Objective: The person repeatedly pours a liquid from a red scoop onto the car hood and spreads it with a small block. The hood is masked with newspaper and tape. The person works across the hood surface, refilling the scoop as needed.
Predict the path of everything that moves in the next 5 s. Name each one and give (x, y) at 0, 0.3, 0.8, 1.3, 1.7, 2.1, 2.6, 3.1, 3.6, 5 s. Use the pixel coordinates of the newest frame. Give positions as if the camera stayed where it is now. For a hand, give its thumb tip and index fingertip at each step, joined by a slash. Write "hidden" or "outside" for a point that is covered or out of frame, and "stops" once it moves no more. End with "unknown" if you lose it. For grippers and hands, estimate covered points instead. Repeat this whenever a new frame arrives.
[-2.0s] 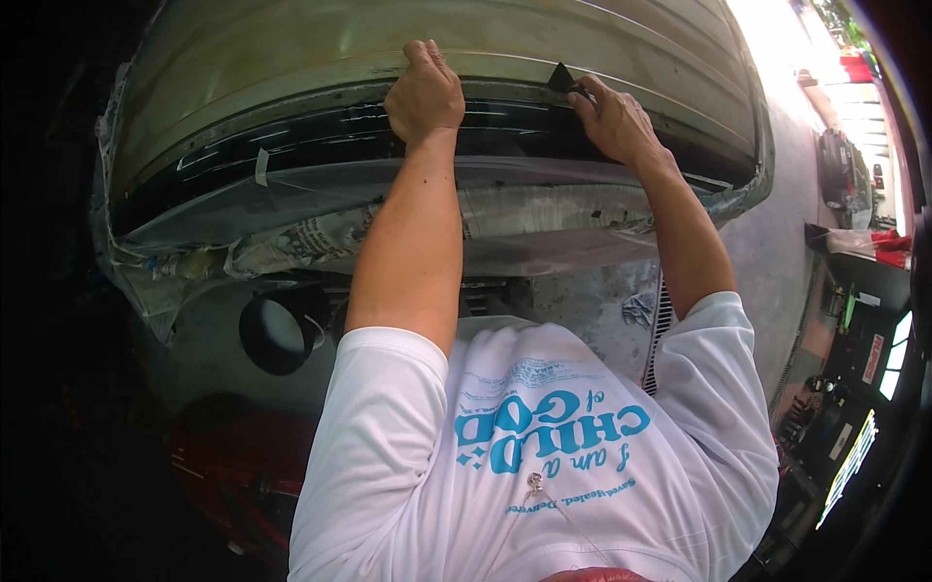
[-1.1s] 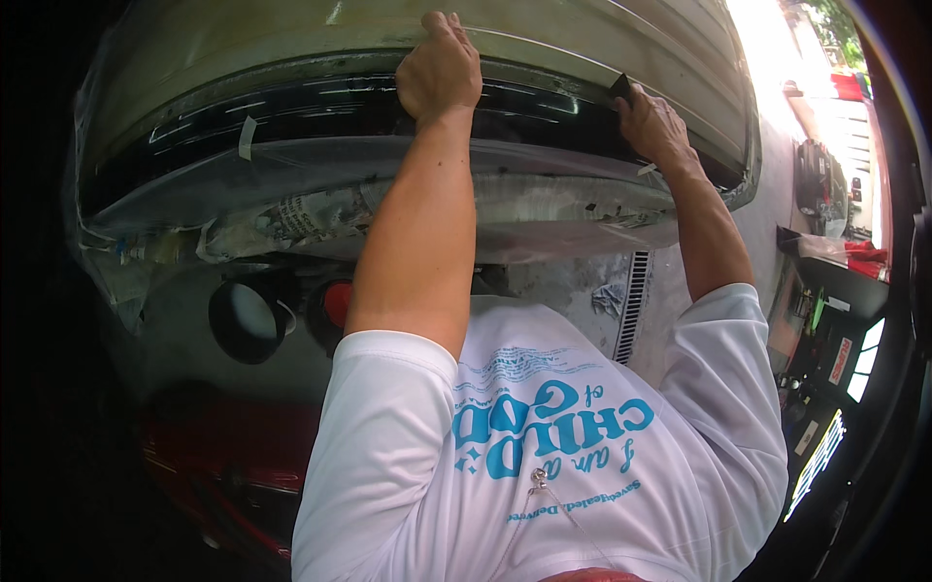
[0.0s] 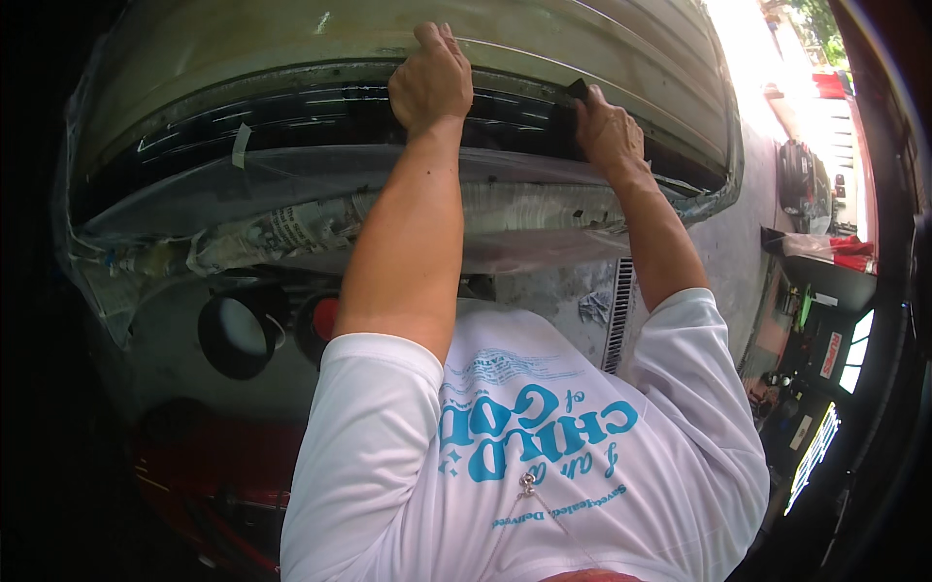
metal scraper with wooden handle: (581, 96) (581, 93) (568, 89) (584, 95) (598, 98) (587, 95) (608, 98) (595, 99) (606, 102) (621, 100)
right hand: (581, 104)/(593, 101) (584, 102)/(595, 96) (573, 95)/(585, 95) (579, 102)/(590, 102) (592, 106)/(603, 102) (579, 99)/(591, 98) (595, 102)/(610, 105) (580, 98)/(597, 102) (597, 103)/(605, 97) (617, 106)/(618, 95)

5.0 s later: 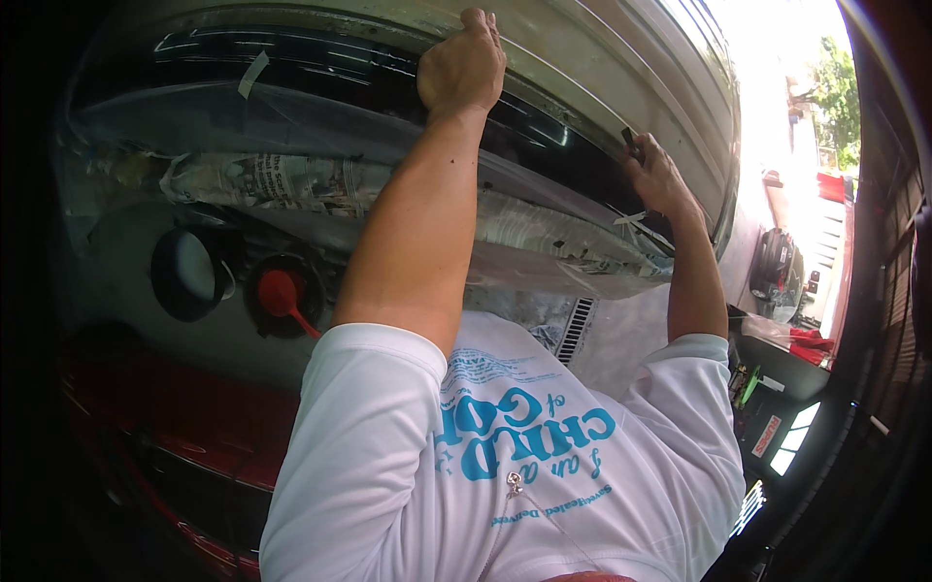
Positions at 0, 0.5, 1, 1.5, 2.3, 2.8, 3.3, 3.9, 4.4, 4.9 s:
metal scraper with wooden handle: (633, 145) (643, 182) (577, 324) (577, 306) (524, 319) (490, 311) (516, 303) (571, 332) (607, 310) (603, 235)
left hand: (493, 22)/(472, 30) (480, 20)/(457, 29) (444, 27)/(433, 39) (259, 289)/(262, 296) (275, 378)/(278, 378) (297, 407)/(292, 407) (273, 383)/(264, 391) (360, 79)/(320, 44) (456, 39)/(432, 21) (447, 51)/(423, 40)
right hand: (628, 150)/(631, 141) (636, 195)/(646, 172) (566, 338)/(587, 306) (581, 324)/(572, 293) (528, 334)/(517, 306) (491, 331)/(487, 298) (512, 327)/(513, 296) (581, 332)/(577, 308) (612, 318)/(604, 305) (611, 244)/(595, 232)

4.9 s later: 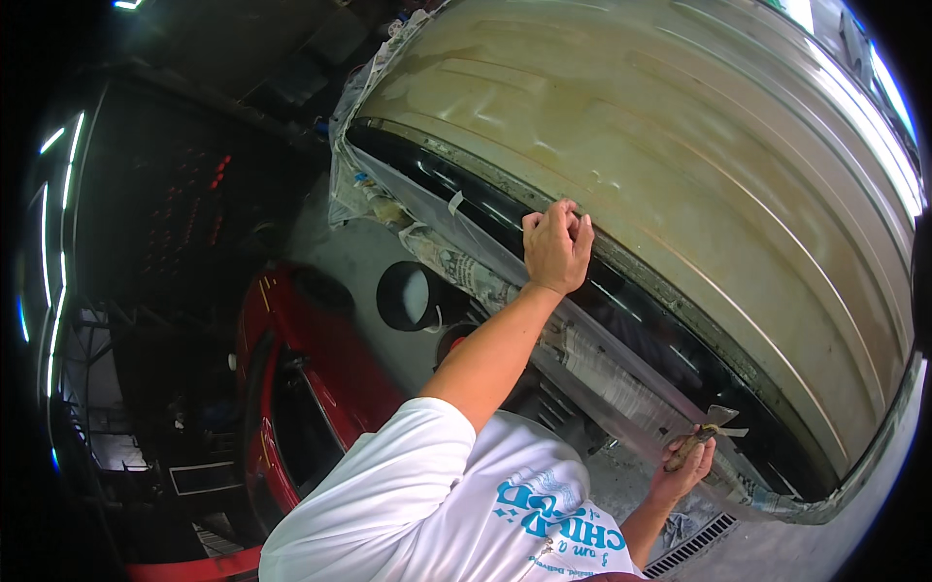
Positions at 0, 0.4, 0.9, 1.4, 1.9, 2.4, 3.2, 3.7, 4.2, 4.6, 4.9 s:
metal scraper with wooden handle: (702, 435) (725, 421) (753, 431) (758, 419) (755, 428) (762, 421) (782, 370) (766, 397) (748, 358) stops
left hand: (589, 221)/(572, 207) (584, 221)/(569, 211) (577, 226)/(563, 217) (566, 238)/(557, 225) (566, 238)/(560, 229) (569, 232)/(562, 225) (570, 208)/(562, 200) (578, 200)/(566, 187) stops
right hand: (702, 447)/(699, 430) (724, 441)/(722, 410) (756, 432)/(759, 408) (752, 428)/(763, 413) (753, 432)/(760, 416) (756, 429)/(765, 411) (767, 379)/(781, 362) (753, 406)/(771, 392) (741, 374)/(759, 358) stops

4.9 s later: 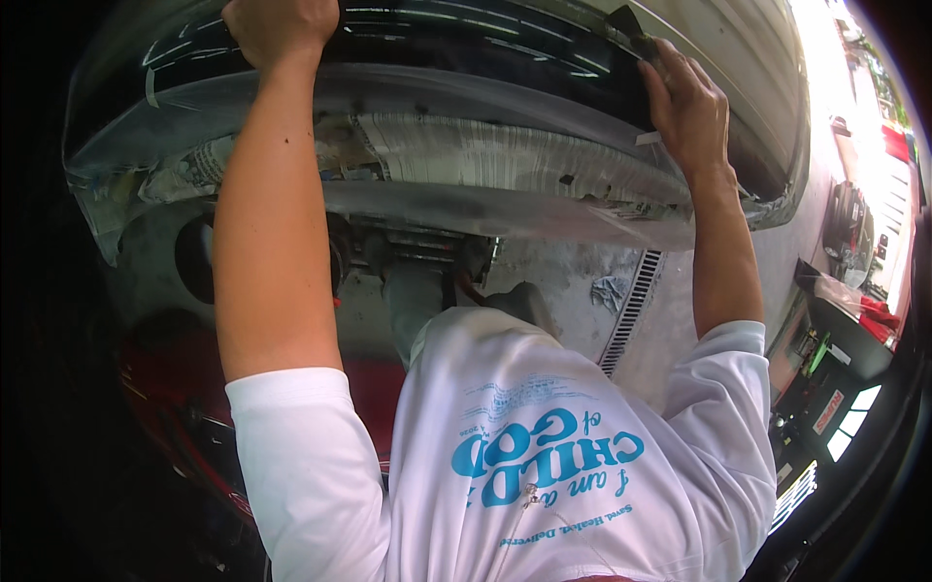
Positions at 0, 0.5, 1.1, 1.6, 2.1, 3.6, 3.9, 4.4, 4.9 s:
metal scraper with wooden handle: (638, 41) (616, 29) (604, 18) (581, 5) (600, 29) (596, 14) (614, 21) (650, 37) (640, 30)
right hand: (642, 63)/(653, 38) (616, 49)/(627, 23) (604, 42)/(615, 15) (588, 29)/(599, 0) (609, 52)/(628, 31) (582, 15)/(608, 9) (590, 20)/(615, 21) (626, 29)/(644, 28) (616, 20)/(634, 21)

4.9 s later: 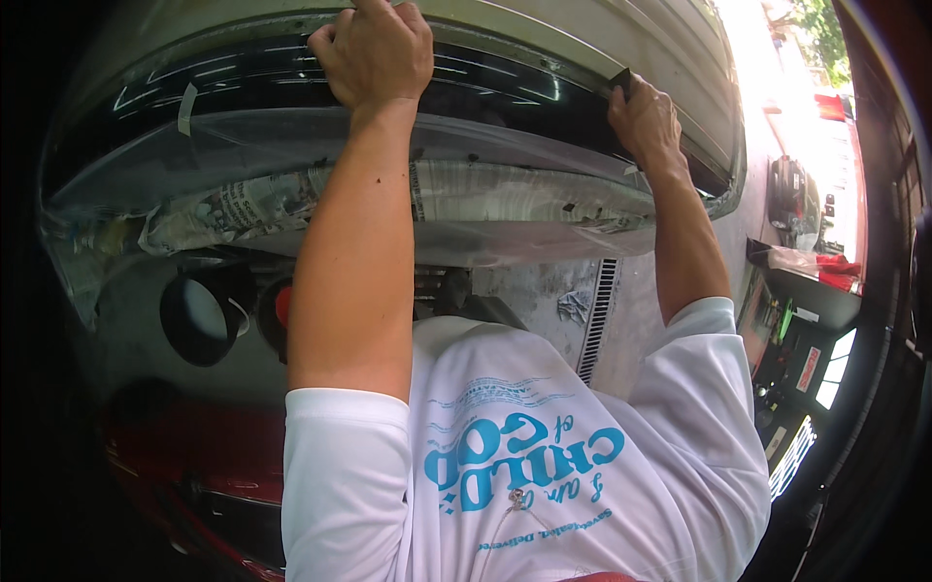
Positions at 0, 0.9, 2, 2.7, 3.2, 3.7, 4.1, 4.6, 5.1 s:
metal scraper with wooden handle: (625, 87) (606, 74) (593, 73) (632, 94) (631, 90) (648, 102) (611, 83) (657, 111) (608, 84)
left hand: (395, 4)/outside (396, 5)/(380, 2) (398, 3)/outside (393, 5)/outside (382, 7)/(368, 4) (380, 9)/(366, 7) (378, 7)/(362, 5) (373, 6)/(354, 5) (369, 8)/(354, 6)
right hand: (609, 82)/(618, 79) (593, 71)/(606, 70) (587, 74)/(600, 71) (621, 89)/(630, 88) (623, 95)/(632, 94) (638, 102)/(647, 100) (609, 86)/(617, 85) (650, 111)/(656, 109) (607, 90)/(615, 87)

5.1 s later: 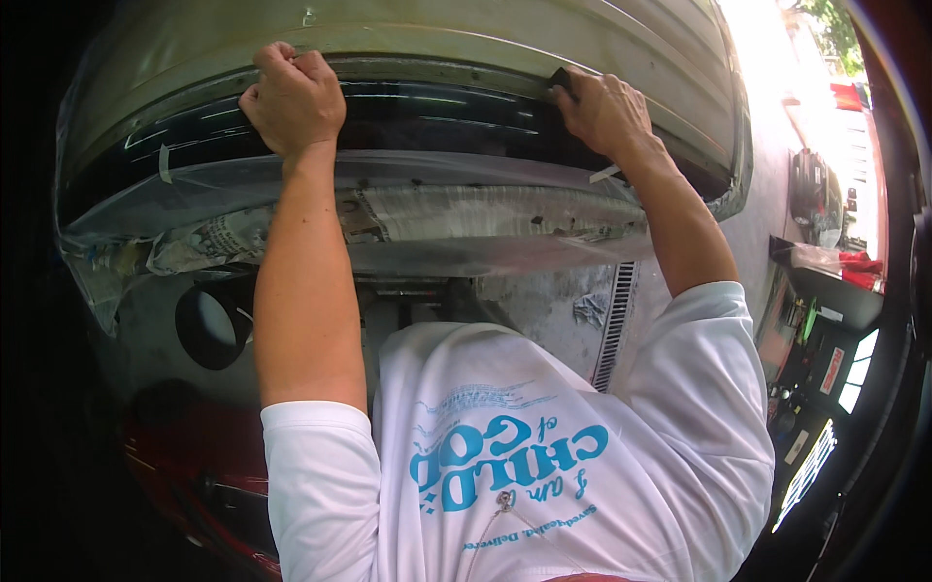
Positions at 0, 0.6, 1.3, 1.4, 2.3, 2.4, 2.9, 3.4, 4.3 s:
metal scraper with wooden handle: (564, 84) (621, 100) (703, 237) (693, 285) (657, 368) (656, 369) (655, 341) (614, 343) (511, 335)
left hand: (298, 53)/(286, 52) (290, 55)/(277, 54) (326, 44)/(306, 50) (393, 47)/(347, 49) (706, 153)/(663, 130) (728, 195)/(705, 175) (663, 292)/(652, 284) (612, 325)/(602, 319) (305, 389)/(305, 392)
right hand: (560, 91)/(574, 86) (616, 106)/(624, 104) (698, 230)/(694, 225) (687, 276)/(682, 278) (664, 349)/(656, 359) (664, 352)/(656, 360) (663, 335)/(655, 335) (619, 344)/(611, 336) (506, 327)/(510, 331)

